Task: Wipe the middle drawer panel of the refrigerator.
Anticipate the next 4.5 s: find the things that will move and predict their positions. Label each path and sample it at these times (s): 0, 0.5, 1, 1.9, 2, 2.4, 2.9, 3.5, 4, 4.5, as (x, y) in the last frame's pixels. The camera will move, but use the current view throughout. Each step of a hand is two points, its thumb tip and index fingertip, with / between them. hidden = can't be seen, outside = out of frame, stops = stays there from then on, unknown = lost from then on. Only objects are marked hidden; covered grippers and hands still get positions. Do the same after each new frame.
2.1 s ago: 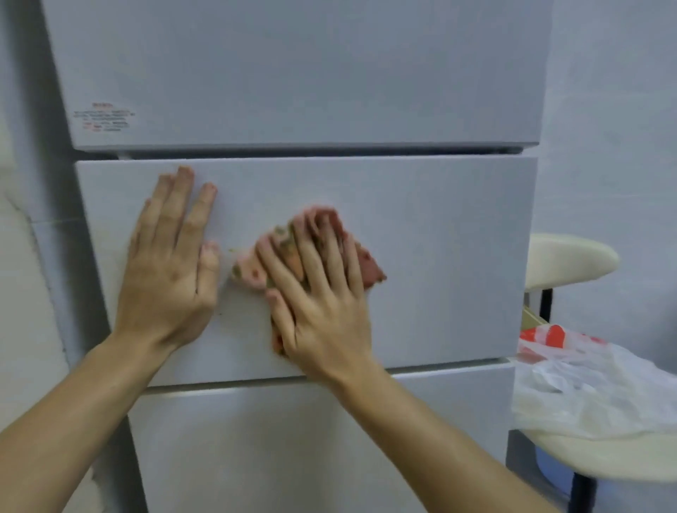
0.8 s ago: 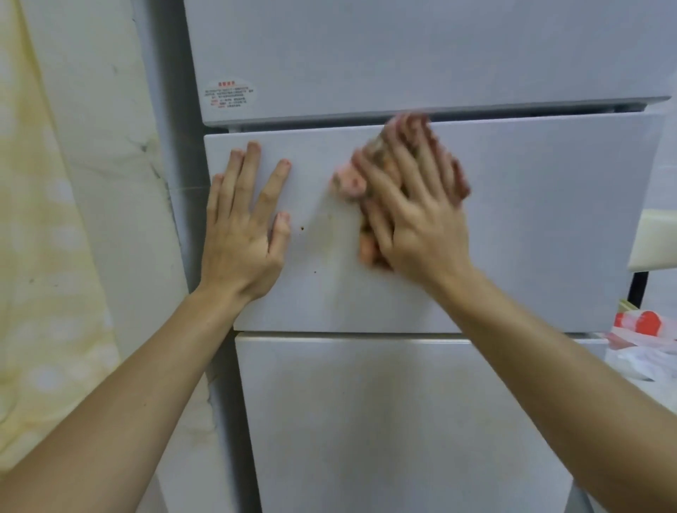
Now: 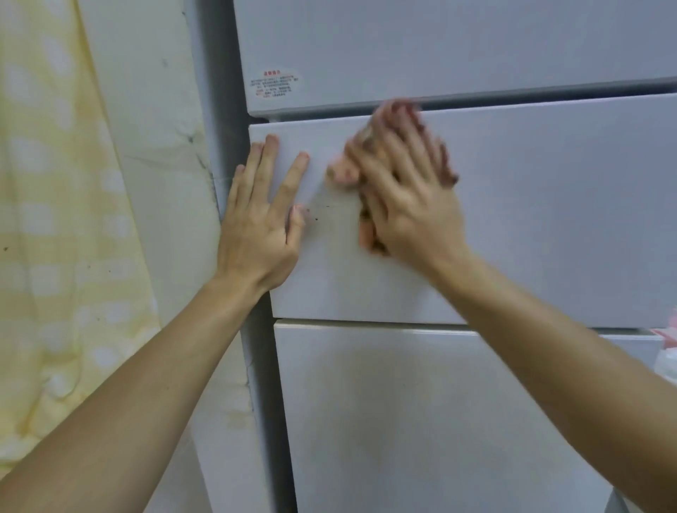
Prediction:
pink patterned cleaning cloth: (391, 171) (340, 278) (335, 163) (278, 253) (288, 280) (288, 165) (297, 252) (342, 277) (372, 285) (463, 170)
left hand: (294, 202)/(296, 147) (279, 226)/(272, 171) (233, 206)/(232, 155) (224, 220)/(201, 171) (226, 221)/(201, 170) (223, 223)/(200, 169) (220, 221)/(202, 171) (284, 231)/(272, 179) (291, 230)/(275, 178) (301, 230)/(287, 178)
right hand: (376, 175)/(364, 136) (330, 290)/(310, 254) (309, 167)/(309, 118) (268, 269)/(251, 223) (278, 297)/(259, 256) (259, 170)/(251, 127) (269, 264)/(264, 223) (323, 287)/(305, 252) (354, 289)/(344, 251) (423, 170)/(453, 118)

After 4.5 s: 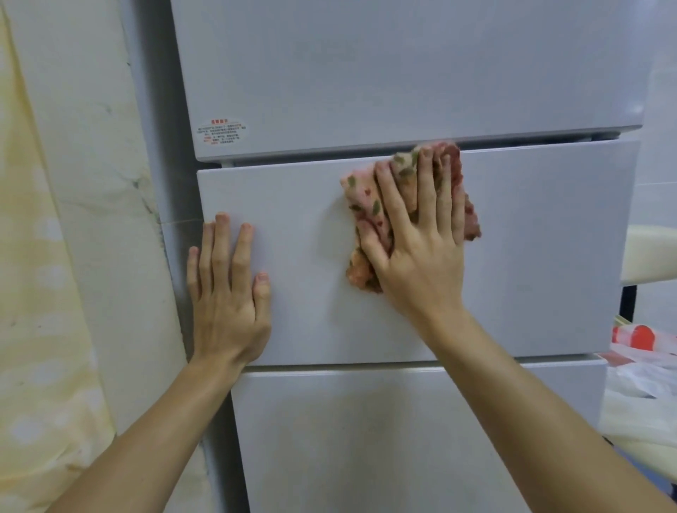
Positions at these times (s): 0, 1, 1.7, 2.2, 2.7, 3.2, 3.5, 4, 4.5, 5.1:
pink patterned cleaning cloth: (409, 212) (484, 313) (565, 269) (576, 344) (413, 308) (352, 326) (386, 328) (363, 442) (372, 418) (381, 371)
left hand: (255, 273)/(239, 222) (329, 265)/(319, 214) (338, 265)/(331, 214) (339, 263)/(332, 214) (415, 288)/(434, 293) (331, 286)/(356, 290) (322, 279)/(367, 318) (357, 327)/(364, 322) (343, 349)/(347, 304) (359, 326)/(370, 349)
right hand: (372, 212)/(396, 164) (444, 321)/(458, 277) (521, 261)/(555, 214) (567, 342)/(612, 303) (385, 332)/(434, 240) (362, 388)/(365, 360) (396, 266)/(395, 299) (387, 298)/(401, 347) (366, 362)/(378, 372) (370, 255)/(384, 264)

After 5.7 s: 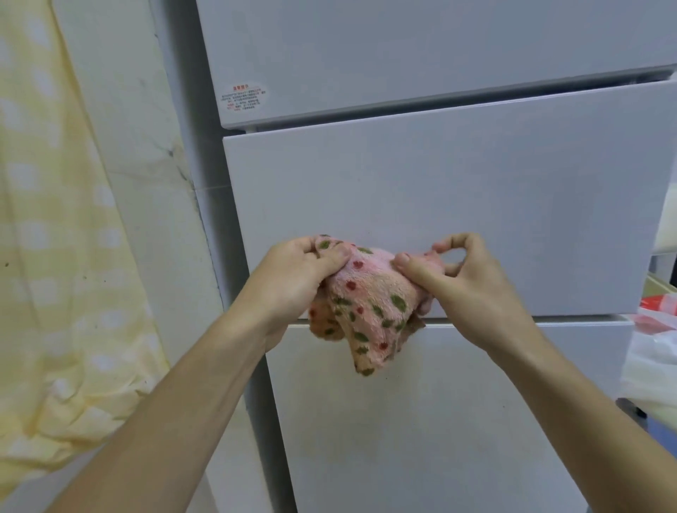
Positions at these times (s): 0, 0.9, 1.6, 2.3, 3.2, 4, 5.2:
pink patterned cleaning cloth: (370, 298) (358, 316) (402, 265) (298, 178) (338, 306) (428, 282) (594, 298)
left hand: (347, 249)/(353, 257) (335, 267)/(349, 246) (357, 238)/(353, 233) (200, 201)/(175, 162) (237, 227)/(223, 185) (302, 232)/(281, 187) (356, 228)/(343, 181)
right hand: (396, 258)/(427, 251) (383, 312)/(392, 263) (388, 262)/(401, 234) (251, 189)/(252, 145) (308, 319)/(297, 285) (388, 294)/(387, 253) (565, 291)/(604, 254)

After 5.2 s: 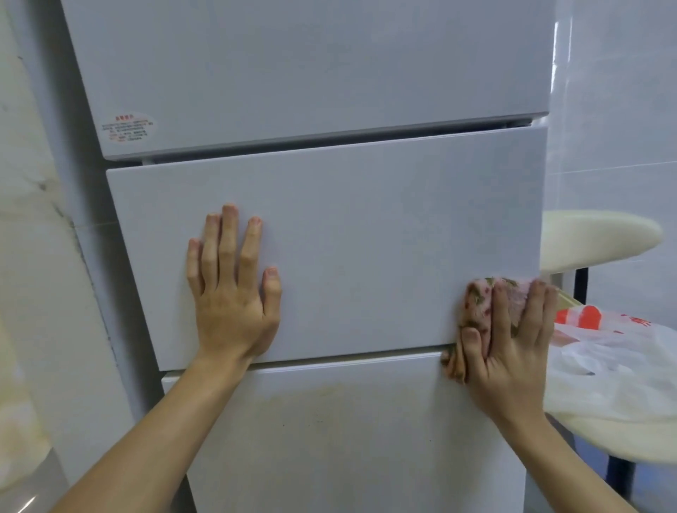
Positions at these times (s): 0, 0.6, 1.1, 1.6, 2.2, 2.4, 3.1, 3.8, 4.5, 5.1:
pink patterned cleaning cloth: (497, 323) (450, 228) (464, 190) (292, 339) (260, 278) (267, 341) (335, 217) (278, 195) (186, 206) (265, 311)
left hand: (265, 266)/(246, 217) (265, 267)/(248, 217) (265, 267)/(248, 217) (203, 268)/(181, 223) (163, 282)/(134, 234) (164, 279)/(138, 231) (164, 280)/(141, 236) (154, 290)/(142, 242) (97, 291)/(66, 245) (105, 287)/(73, 244)
right hand: (474, 318)/(502, 281) (421, 219)/(454, 179) (433, 173)/(470, 129) (270, 354)/(250, 317) (226, 283)/(228, 234) (241, 357)/(221, 316) (301, 209)/(329, 164) (245, 185)/(260, 135) (157, 202)/(154, 151) (247, 314)/(230, 274)

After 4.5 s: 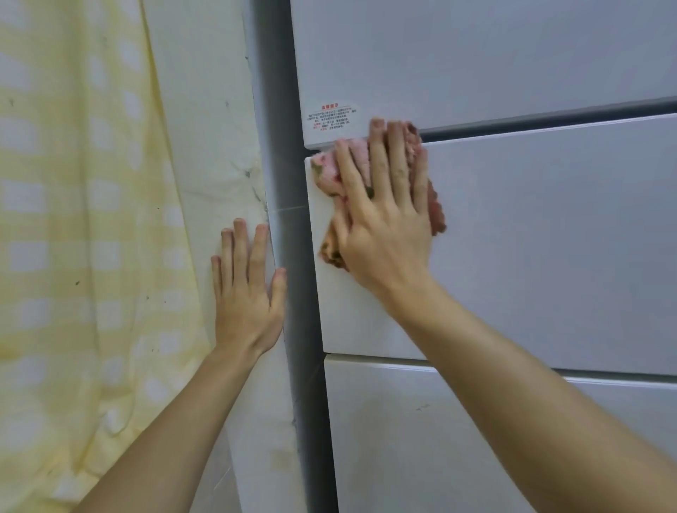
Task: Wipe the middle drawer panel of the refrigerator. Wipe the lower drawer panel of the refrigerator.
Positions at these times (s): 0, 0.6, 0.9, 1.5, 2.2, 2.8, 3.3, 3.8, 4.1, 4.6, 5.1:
pink patterned cleaning cloth: (377, 193) (441, 307) (651, 275) (423, 377) (638, 438) outside outside outside outside outside (622, 471)
left hand: (275, 270)/(255, 226) (284, 266)/(264, 225) (300, 272)/(283, 228) (316, 295)/(299, 252) (398, 374)/(372, 335) (474, 417)/(464, 370) (498, 439)/(482, 385) (515, 452)/(504, 394) (514, 453)/(504, 394) (516, 455)/(504, 394) (503, 454)/(505, 397)
right hand: (351, 188)/(355, 136) (417, 308)/(409, 264) (617, 256)/(661, 206) (405, 381)/(394, 339) (602, 422)/(656, 390) outside (670, 475)/outside outside (667, 446)/outside outside/(611, 490) (583, 465)/(604, 429)

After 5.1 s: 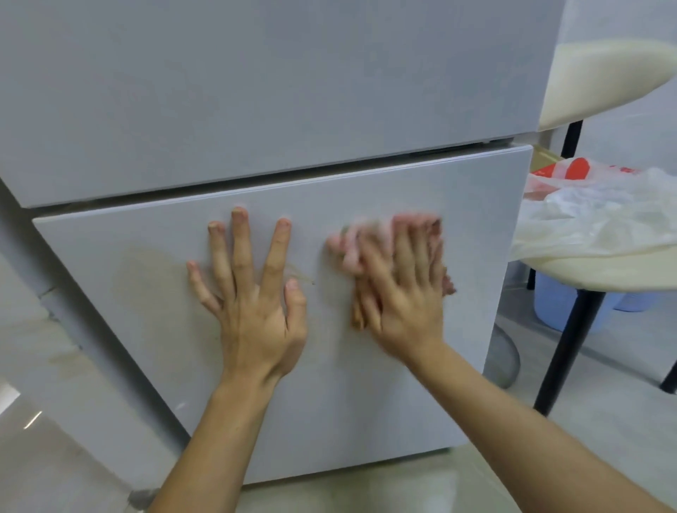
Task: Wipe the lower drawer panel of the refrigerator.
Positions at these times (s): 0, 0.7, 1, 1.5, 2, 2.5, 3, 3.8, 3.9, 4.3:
pink patterned cleaning cloth: (391, 264) (358, 229) (341, 354) (312, 206) (314, 330) (303, 328) (252, 223) (204, 229) (195, 227) (233, 368)
left hand: (289, 280)/(278, 218) (253, 283)/(241, 226) (251, 281)/(235, 226) (232, 281)/(194, 230) (217, 294)/(188, 233) (201, 306)/(150, 245) (177, 324)/(118, 254) (151, 335)/(88, 266) (144, 335)/(79, 270) (112, 346)/(67, 279)
right hand: (367, 272)/(374, 229) (332, 232)/(355, 182) (327, 360)/(315, 329) (289, 215)/(310, 157) (303, 339)/(286, 302) (286, 334)/(270, 298) (230, 226)/(215, 169) (194, 231)/(162, 189) (183, 224)/(155, 177) (257, 383)/(186, 355)

